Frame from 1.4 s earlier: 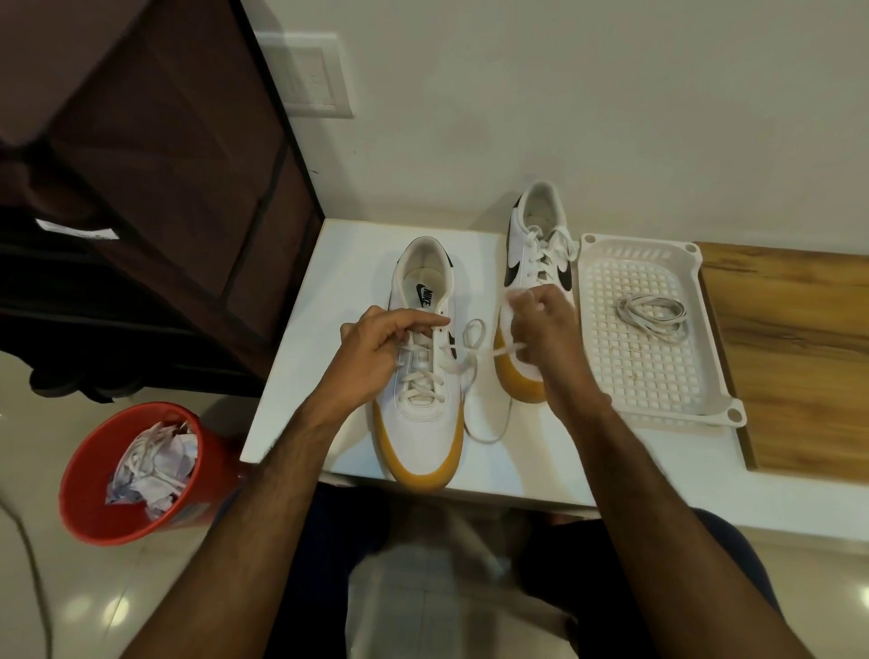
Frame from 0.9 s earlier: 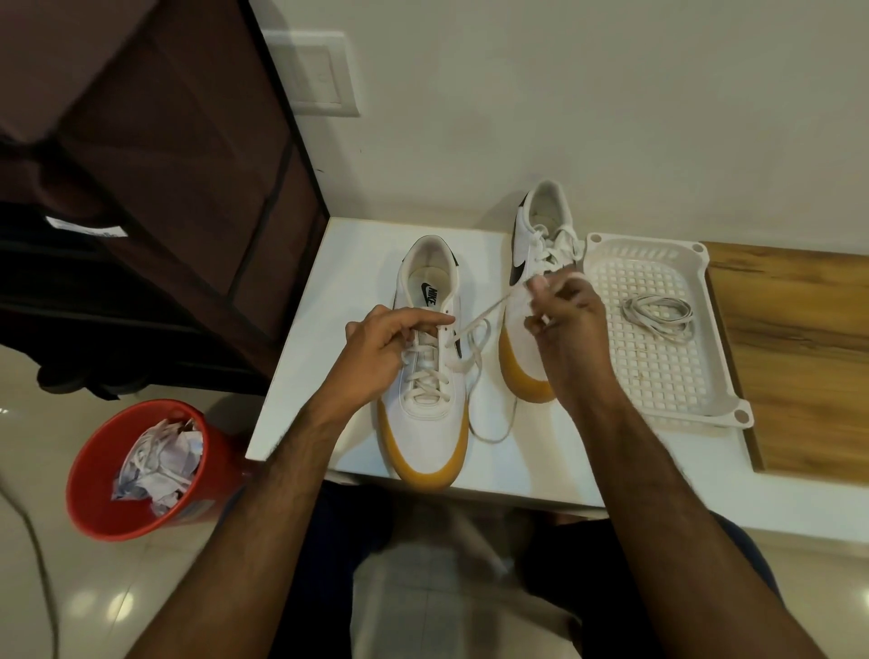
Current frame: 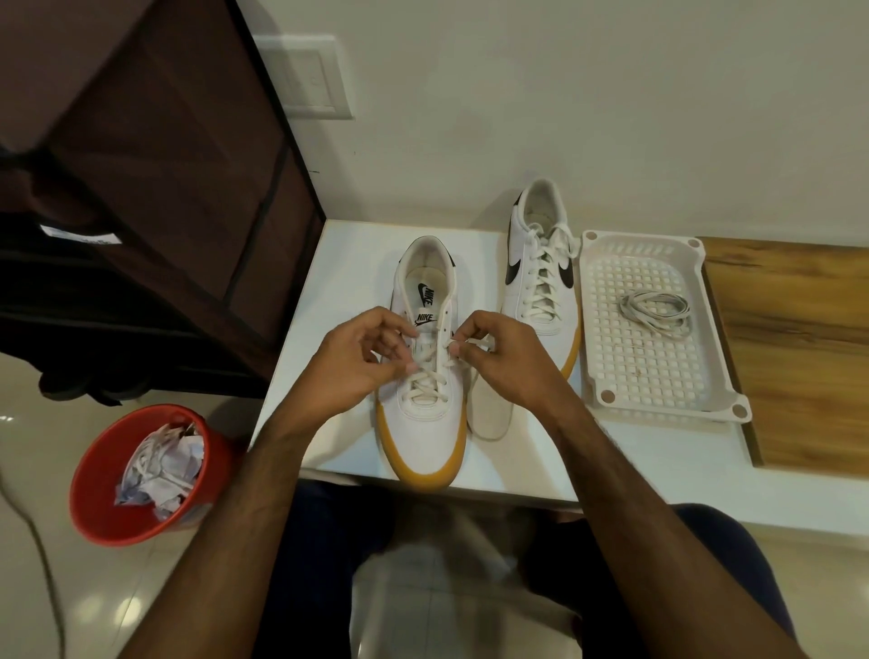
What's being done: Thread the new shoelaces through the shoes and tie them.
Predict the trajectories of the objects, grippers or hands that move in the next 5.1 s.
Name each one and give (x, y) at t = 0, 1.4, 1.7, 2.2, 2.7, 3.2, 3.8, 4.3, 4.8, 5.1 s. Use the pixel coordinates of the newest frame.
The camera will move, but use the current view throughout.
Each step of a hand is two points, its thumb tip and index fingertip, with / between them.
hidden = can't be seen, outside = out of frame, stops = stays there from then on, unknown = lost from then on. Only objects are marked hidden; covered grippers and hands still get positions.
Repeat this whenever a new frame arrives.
white shoelace: (441, 359) (444, 358) (446, 355) (481, 345) (468, 344) (479, 359) (467, 367) (427, 360) (414, 357) (413, 357)
left hand: (416, 366)/(414, 335) (421, 362)/(428, 335) (431, 360)/(424, 350) (475, 370)/(464, 341) (523, 446)/(509, 407) (469, 331)/(465, 327) (470, 353)/(460, 356) (411, 310)/(424, 298) (405, 317)/(405, 298) (409, 316)/(394, 300)
right hand: (452, 341)/(455, 344) (468, 327)/(468, 335) (467, 324)/(472, 329) (510, 288)/(517, 265) (519, 285)/(523, 257) (509, 288)/(522, 302) (474, 297)/(464, 291) (429, 337)/(426, 334) (425, 334)/(424, 343) (422, 337)/(416, 339)

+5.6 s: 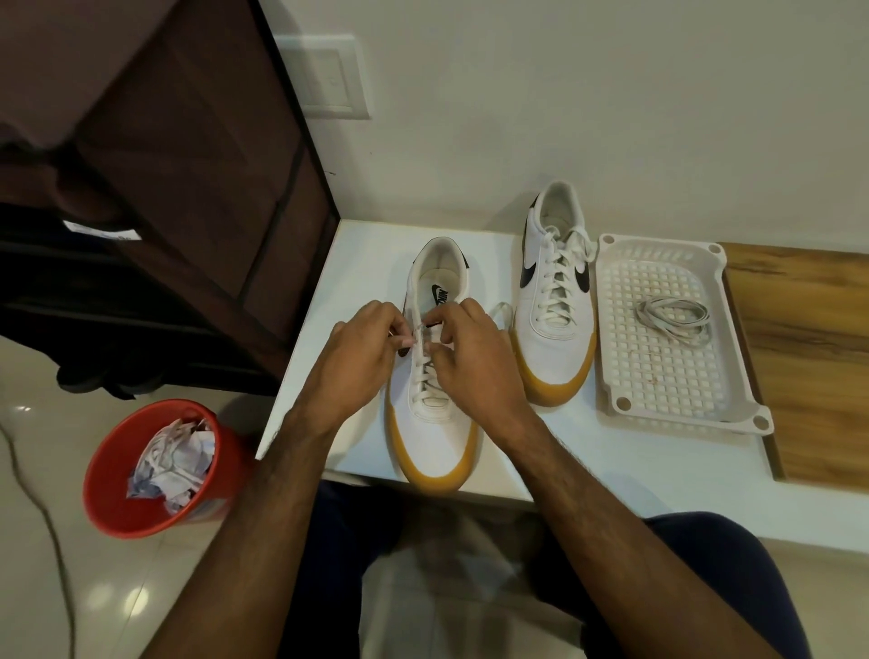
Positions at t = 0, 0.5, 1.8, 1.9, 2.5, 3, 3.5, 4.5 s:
left hand: (406, 337)/(403, 336) (398, 310)/(396, 314) (399, 318)/(400, 332) (337, 291)/(356, 300) (421, 338)/(409, 331) (399, 339)/(392, 340) (411, 348)/(414, 341) (410, 350)/(411, 338)
right hand: (430, 339)/(423, 321) (437, 333)/(425, 319) (470, 331)/(437, 320) (472, 332)/(437, 319) (476, 332)/(439, 319) (473, 335)/(436, 320) (450, 353)/(447, 332) (456, 355)/(451, 347)

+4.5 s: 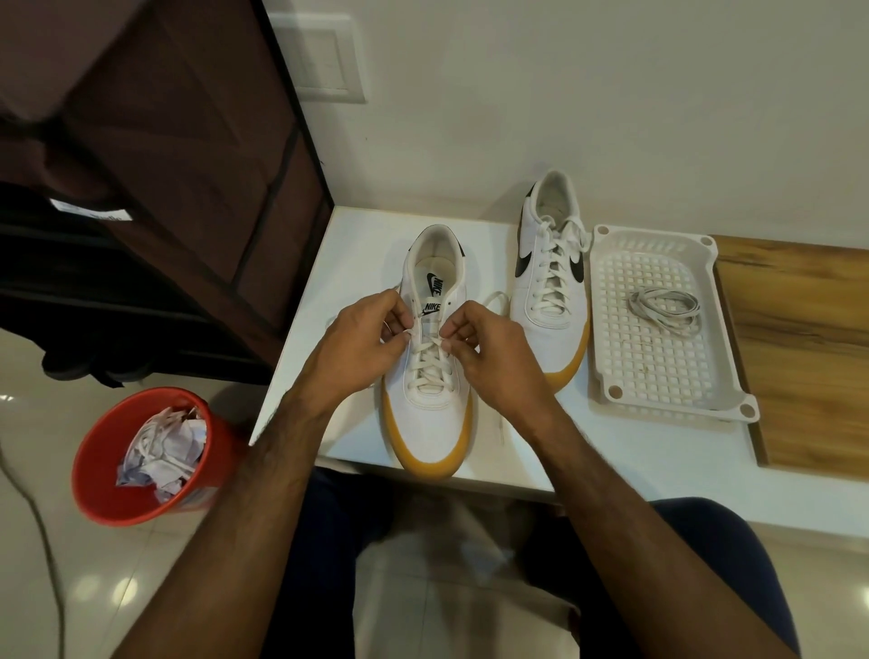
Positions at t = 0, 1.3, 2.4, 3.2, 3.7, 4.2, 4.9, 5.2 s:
white shoelace: (429, 352) (429, 356) (429, 356) (427, 355) (410, 333) (405, 323) (366, 360) (381, 383)
left hand: (406, 336)/(407, 324) (411, 341)/(409, 334) (408, 332)/(403, 333) (406, 323)/(403, 336) (303, 274)/(317, 261) (377, 272)/(383, 241) (326, 261)/(316, 242) (312, 260)/(300, 235)
right hand: (452, 342)/(446, 334) (435, 346)/(439, 342) (433, 347)/(440, 344) (440, 347)/(439, 342) (441, 347)/(440, 343) (400, 344)/(406, 343) (375, 381)/(372, 372) (404, 427)/(400, 425)

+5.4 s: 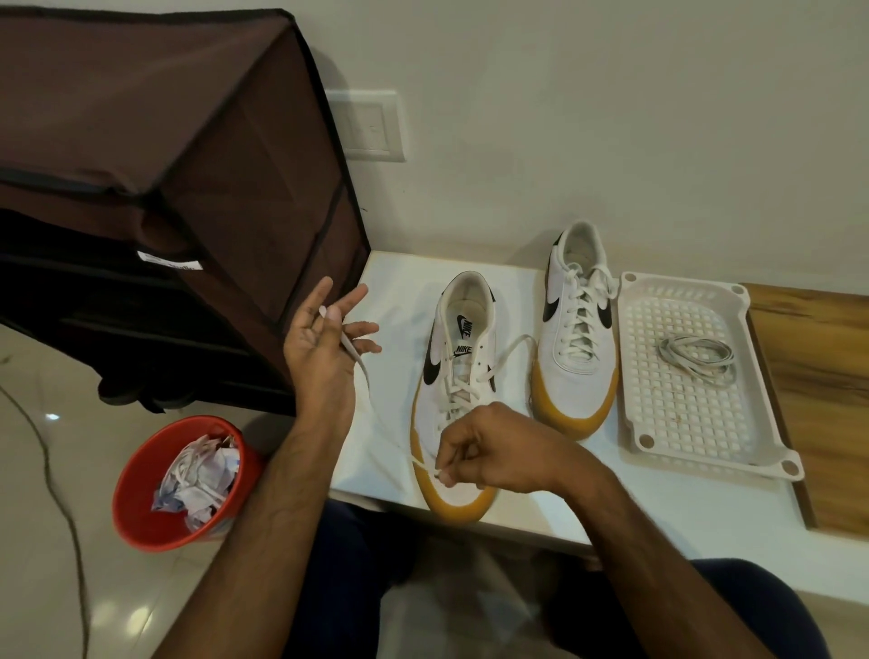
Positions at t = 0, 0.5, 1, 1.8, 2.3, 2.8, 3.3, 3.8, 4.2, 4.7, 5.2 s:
white shoelace: (410, 442) (455, 397) (456, 398) (460, 396) (463, 394) (464, 394) (468, 393) (489, 381) (473, 384) (484, 377) (471, 384)
left hand: (337, 305)/(335, 283) (439, 353)/(454, 313) (449, 348)/(444, 342) (473, 355)/(470, 350) (472, 363)/(465, 354) (475, 368)/(469, 360) (474, 360)/(475, 354) (482, 373)/(483, 330) (446, 332)/(471, 339) (448, 336)/(456, 326) (442, 357)/(434, 382)
right hand: (446, 474)/(439, 471) (510, 354)/(505, 354) (466, 347)/(489, 356) (490, 357)/(493, 367) (490, 356)/(493, 365) (489, 355)/(492, 364) (492, 366)/(490, 365) (560, 320)/(558, 324) (484, 366)/(495, 370) (553, 328)/(551, 333) (498, 357)/(500, 370)

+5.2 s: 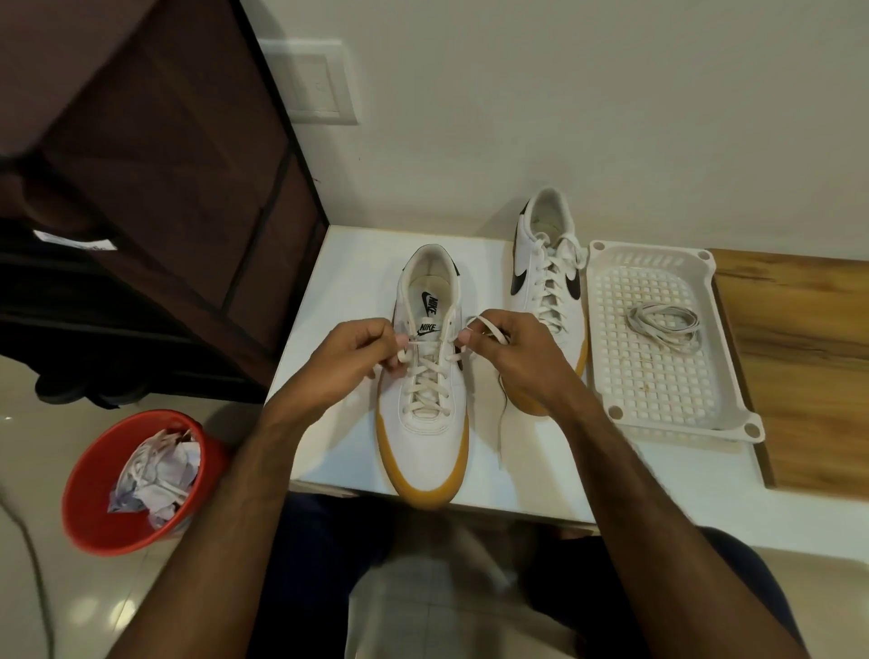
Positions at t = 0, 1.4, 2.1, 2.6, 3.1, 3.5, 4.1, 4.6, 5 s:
white sneaker with gum sole: (425, 378) (428, 378) (427, 377) (420, 397) stops
white shoelace: (434, 363) (447, 355) (448, 360) (478, 342) (475, 346) (478, 367) (453, 366) (465, 367) (466, 396)
left hand: (403, 336)/(395, 363) (428, 351)/(422, 347) (412, 329)/(442, 309) (462, 359)/(448, 337) (522, 461)/(501, 416) (508, 441)/(501, 414) (423, 339)/(417, 333) (357, 313)/(378, 313) (431, 335)/(451, 337)
right hand: (462, 333)/(465, 347) (451, 343)/(460, 325) (483, 316)/(479, 321) (520, 290)/(532, 251) (515, 320)/(500, 305) (509, 335)/(491, 329) (474, 339)/(453, 334) (551, 279)/(512, 258) (525, 297)/(499, 297)

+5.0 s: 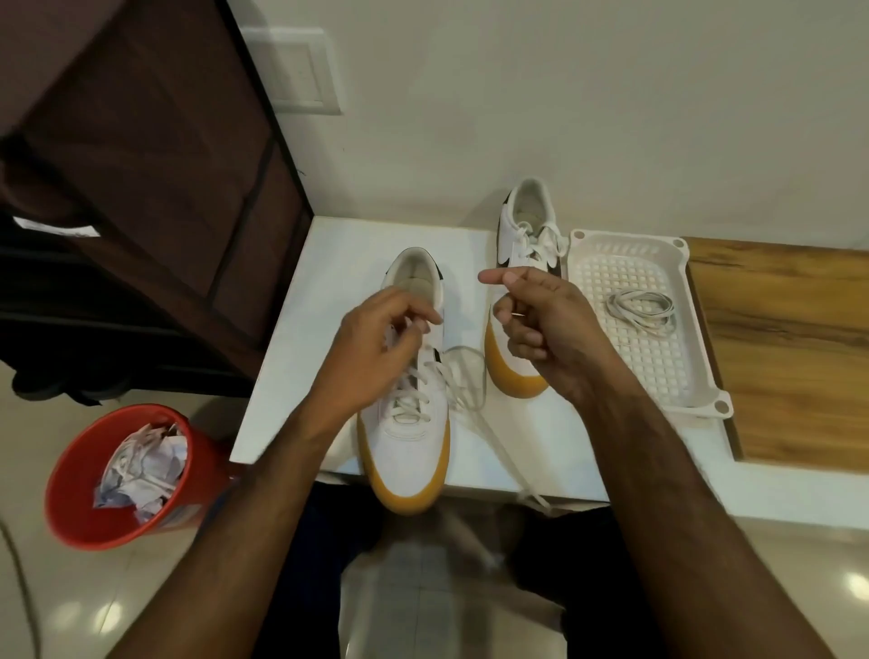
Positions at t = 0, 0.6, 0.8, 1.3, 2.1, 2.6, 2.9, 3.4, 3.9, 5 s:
white shoelace: (452, 379) (468, 362) (463, 379) (434, 345) (448, 369) (443, 360) (435, 353) (413, 367) (411, 378) (412, 376)
left hand: (417, 321)/(436, 323) (460, 441)/(478, 417) (453, 411)/(474, 408) (384, 325)/(394, 314) (438, 339)/(453, 303) (434, 328)/(446, 327) (407, 314)/(411, 298) (377, 323)/(401, 307) (389, 342)/(396, 334) (378, 313)/(377, 321)
right hand: (507, 282)/(482, 283) (492, 340)/(487, 350) (482, 348)/(477, 357) (540, 279)/(529, 305) (455, 336)/(451, 331) (466, 320)/(454, 315) (461, 319)/(444, 299) (414, 319)/(410, 314) (410, 341)/(409, 338) (414, 345)/(407, 340)

